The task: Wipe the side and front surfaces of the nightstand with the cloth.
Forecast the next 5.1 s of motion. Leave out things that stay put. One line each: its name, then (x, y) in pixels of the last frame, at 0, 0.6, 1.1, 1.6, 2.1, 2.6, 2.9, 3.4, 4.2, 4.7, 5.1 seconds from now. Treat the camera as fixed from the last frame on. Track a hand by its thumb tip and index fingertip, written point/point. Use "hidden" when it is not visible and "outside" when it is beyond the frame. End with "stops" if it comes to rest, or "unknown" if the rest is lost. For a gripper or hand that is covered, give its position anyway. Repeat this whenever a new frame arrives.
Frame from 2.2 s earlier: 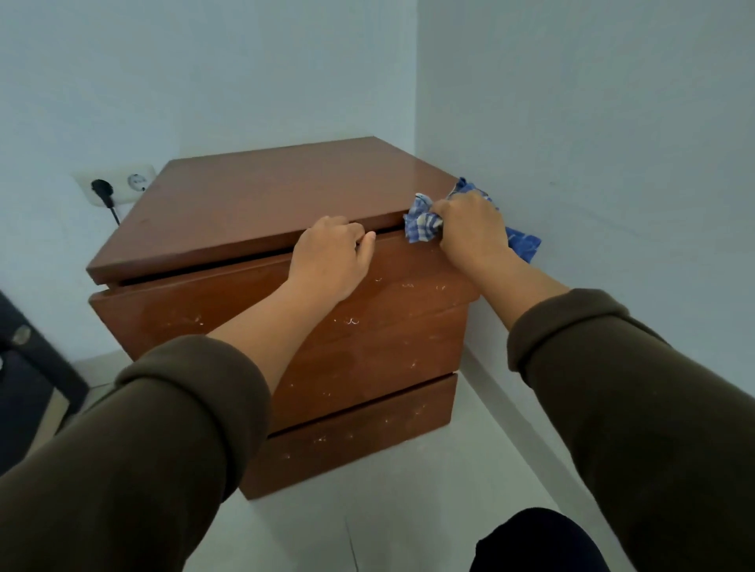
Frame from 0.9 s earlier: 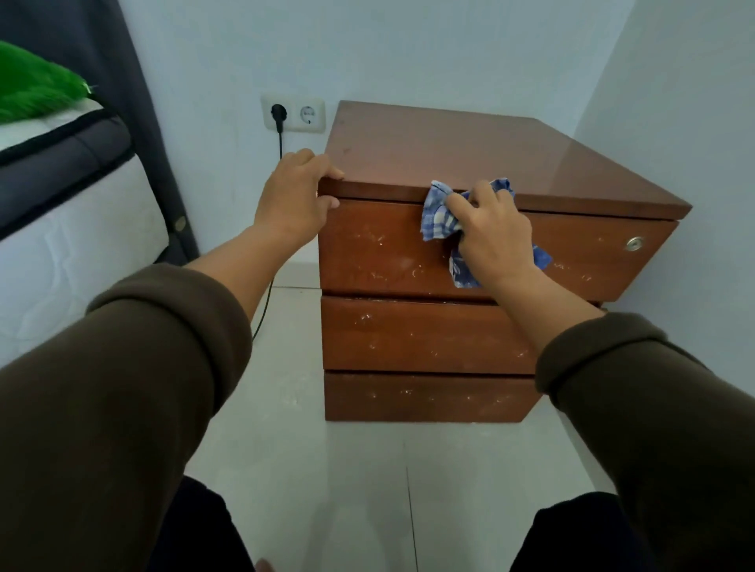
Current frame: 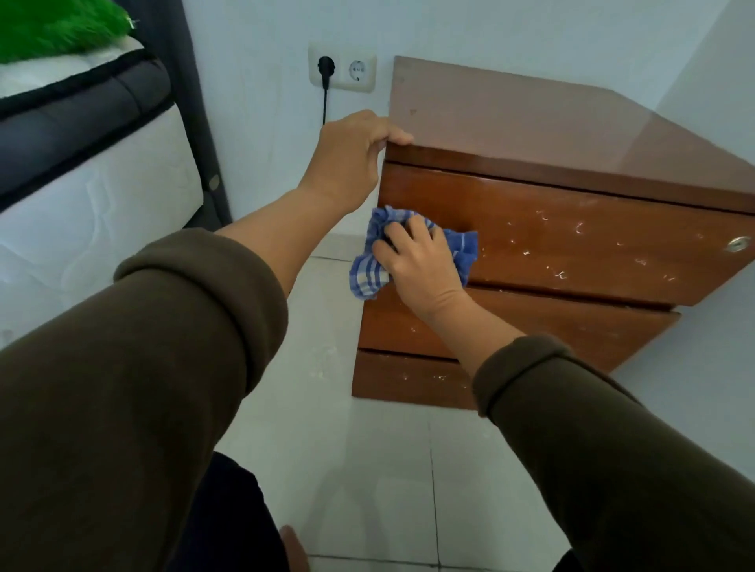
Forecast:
blue checked cloth: (401, 248) (416, 255) (461, 261) (485, 266) (527, 258) (504, 300) (588, 218) (557, 290) (667, 241) (602, 327) (681, 278)
left hand: (380, 136)/(402, 136) (384, 135)/(403, 131) (416, 155)/(435, 133) (428, 155)/(436, 130) (488, 176)/(507, 143) (487, 172)/(505, 141) (519, 174)/(535, 148) (562, 172)/(576, 149) (619, 186)/(639, 162) (632, 198)/(656, 162) (652, 195)/(660, 164)
right hand: (393, 256)/(391, 256) (424, 264)/(404, 252) (461, 287)/(444, 261) (509, 266)/(493, 255) (520, 263)/(517, 254) (523, 322)/(503, 288) (590, 222)/(592, 211) (563, 288)/(544, 275) (672, 235)/(651, 231) (610, 328)/(590, 320) (687, 277)/(672, 269)

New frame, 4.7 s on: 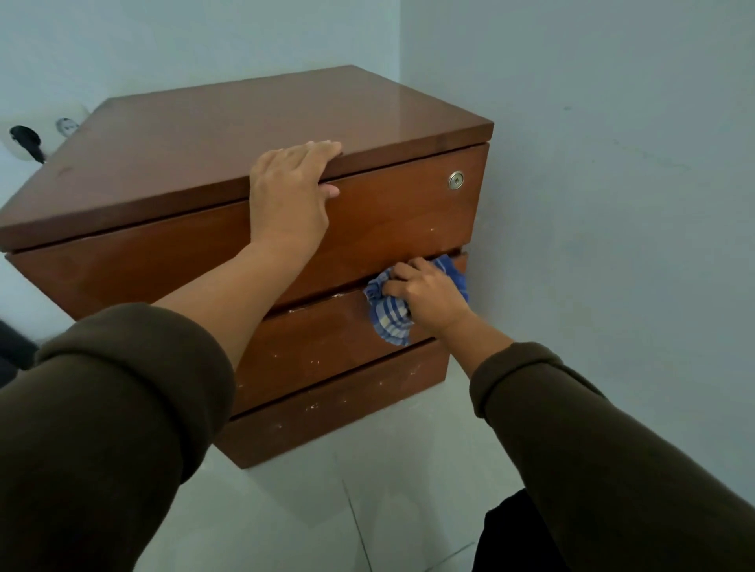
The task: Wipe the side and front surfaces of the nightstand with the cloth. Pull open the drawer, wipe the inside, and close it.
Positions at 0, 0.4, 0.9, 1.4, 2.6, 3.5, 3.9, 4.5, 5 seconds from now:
blue checked cloth: (403, 298) (420, 234) (439, 219) (433, 295) (221, 373) (219, 374) (215, 375) (218, 402) (162, 415)
plain wooden drawer: (336, 334) (336, 334) (336, 334) (336, 334) (336, 334) (335, 334) (339, 335) (335, 365) (330, 368)
left hand: (329, 180)/(331, 137) (343, 171)/(339, 138) (390, 158)/(402, 120) (386, 166)/(403, 114) (130, 301)/(44, 195) (125, 291)/(45, 198) (118, 292)/(45, 198) (92, 291)/(31, 212) (101, 396)/(123, 361)
right hand: (410, 297)/(392, 297) (423, 231)/(410, 228) (442, 224)/(431, 202) (434, 288)/(415, 270) (223, 363)/(216, 330) (224, 370)/(219, 319) (221, 370)/(217, 321) (228, 392)/(197, 347) (157, 385)/(122, 380)

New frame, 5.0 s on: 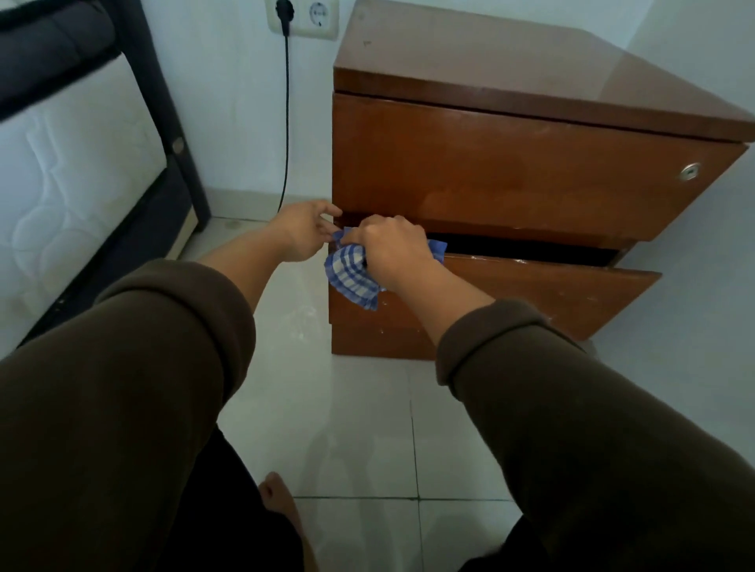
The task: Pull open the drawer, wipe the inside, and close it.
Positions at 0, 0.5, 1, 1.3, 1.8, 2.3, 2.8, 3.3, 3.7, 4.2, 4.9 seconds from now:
blue checked cloth: (360, 267) (429, 272) (543, 282) (594, 286) (617, 281) (522, 278) (500, 256) (447, 223) (359, 248) (363, 305) (402, 259)
plain wooden drawer: (478, 295) (473, 298) (466, 302) (468, 298) (472, 299) (473, 296) (474, 272) stops
left hand: (325, 233)/(340, 215) (395, 241)/(398, 240) (500, 253)/(497, 253) (547, 258)/(543, 258) (536, 255)/(538, 259) (356, 206)/(355, 211) (322, 206)/(345, 215) (315, 218)/(330, 227) (310, 217)/(329, 229) (313, 222)/(333, 228) (354, 210)/(361, 225)
right hand: (370, 241)/(341, 228) (449, 253)/(417, 233) (562, 268)/(540, 245) (616, 277)/(602, 250) (644, 288)/(649, 280) (551, 287)/(547, 288) (515, 265)/(514, 268) (450, 242)/(468, 205) (352, 268)/(344, 243) (353, 319)/(341, 292) (403, 264)/(389, 252)

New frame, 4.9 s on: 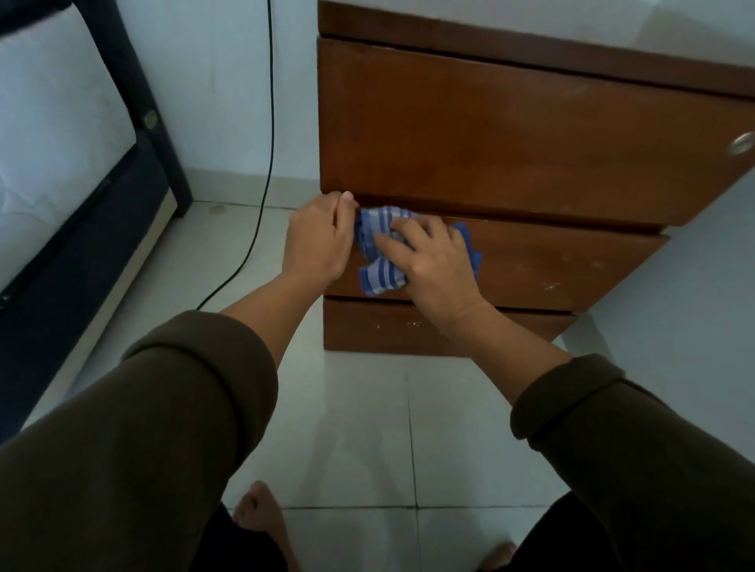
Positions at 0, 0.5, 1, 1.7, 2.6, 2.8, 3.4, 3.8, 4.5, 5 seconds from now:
blue checked cloth: (401, 248) (407, 306) (409, 301) (428, 307) (501, 258) (470, 311) (507, 293) (520, 299) (560, 280) (539, 318)
left hand: (344, 189)/(353, 208) (373, 209)/(378, 203) (385, 225)/(385, 210) (429, 218)/(436, 210) (496, 225)/(486, 210) (481, 232)/(480, 218) (514, 233)/(510, 219) (542, 239)/(535, 225) (556, 232)/(548, 221) (583, 244)/(574, 227)
right hand: (402, 254)/(386, 240) (401, 312)/(389, 292) (417, 302)/(403, 292) (426, 328)/(422, 308) (482, 266)/(481, 251) (470, 332)/(464, 313) (502, 298)/(493, 287) (511, 316)/(506, 294) (552, 283)/(542, 271) (531, 341)/(526, 319)

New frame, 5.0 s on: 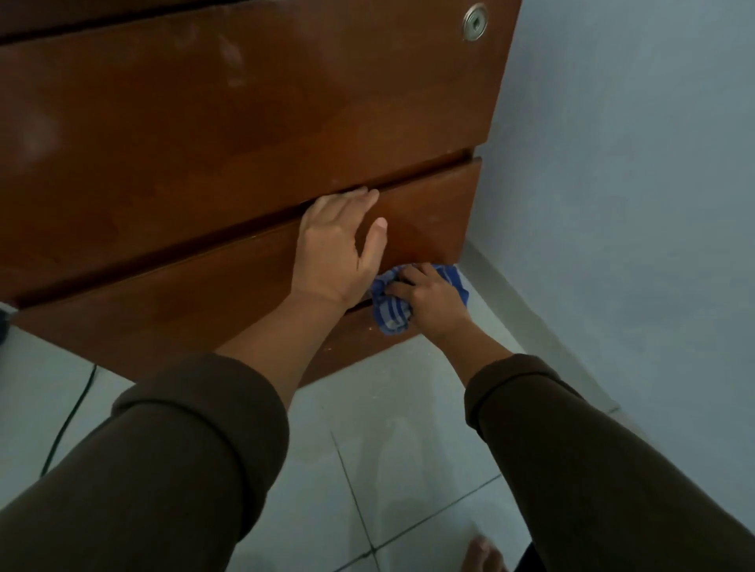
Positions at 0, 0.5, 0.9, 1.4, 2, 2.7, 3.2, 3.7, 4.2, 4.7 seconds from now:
blue checked cloth: (407, 295) (420, 279) (461, 220) (440, 299) (320, 370) (303, 379) (309, 381) (317, 386) (193, 399) (235, 395)
plain wooden drawer: (324, 346) (324, 346) (324, 346) (324, 346) (324, 346) (329, 345) (334, 353) (334, 362) (320, 371) (332, 363)
left hand: (375, 215)/(371, 193) (385, 223)/(373, 191) (433, 210)/(418, 171) (428, 225)/(421, 178) (205, 310)/(211, 247) (182, 335)/(176, 258) (186, 327)/(182, 254) (181, 328)/(177, 256) (144, 423)/(140, 378) (168, 431)/(176, 390)
right hand: (410, 324)/(394, 302) (422, 292)/(410, 274) (449, 226)/(445, 216) (434, 295)/(420, 277) (330, 356)/(310, 329) (303, 357)/(296, 321) (304, 362)/(298, 329) (312, 371)/(304, 346) (190, 398)/(162, 372) (227, 405)/(199, 378)

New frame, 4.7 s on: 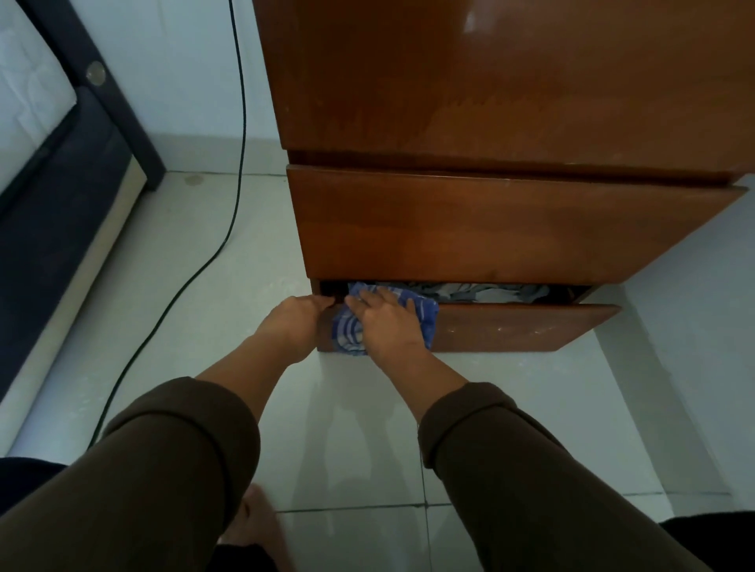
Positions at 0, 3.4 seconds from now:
blue checked cloth: (377, 316) (348, 333)
plain wooden drawer: (460, 327) (456, 306)
left hand: (320, 321)/(330, 289) (307, 290)/(315, 299)
right hand: (370, 321)/(350, 288) (367, 322)/(360, 320)

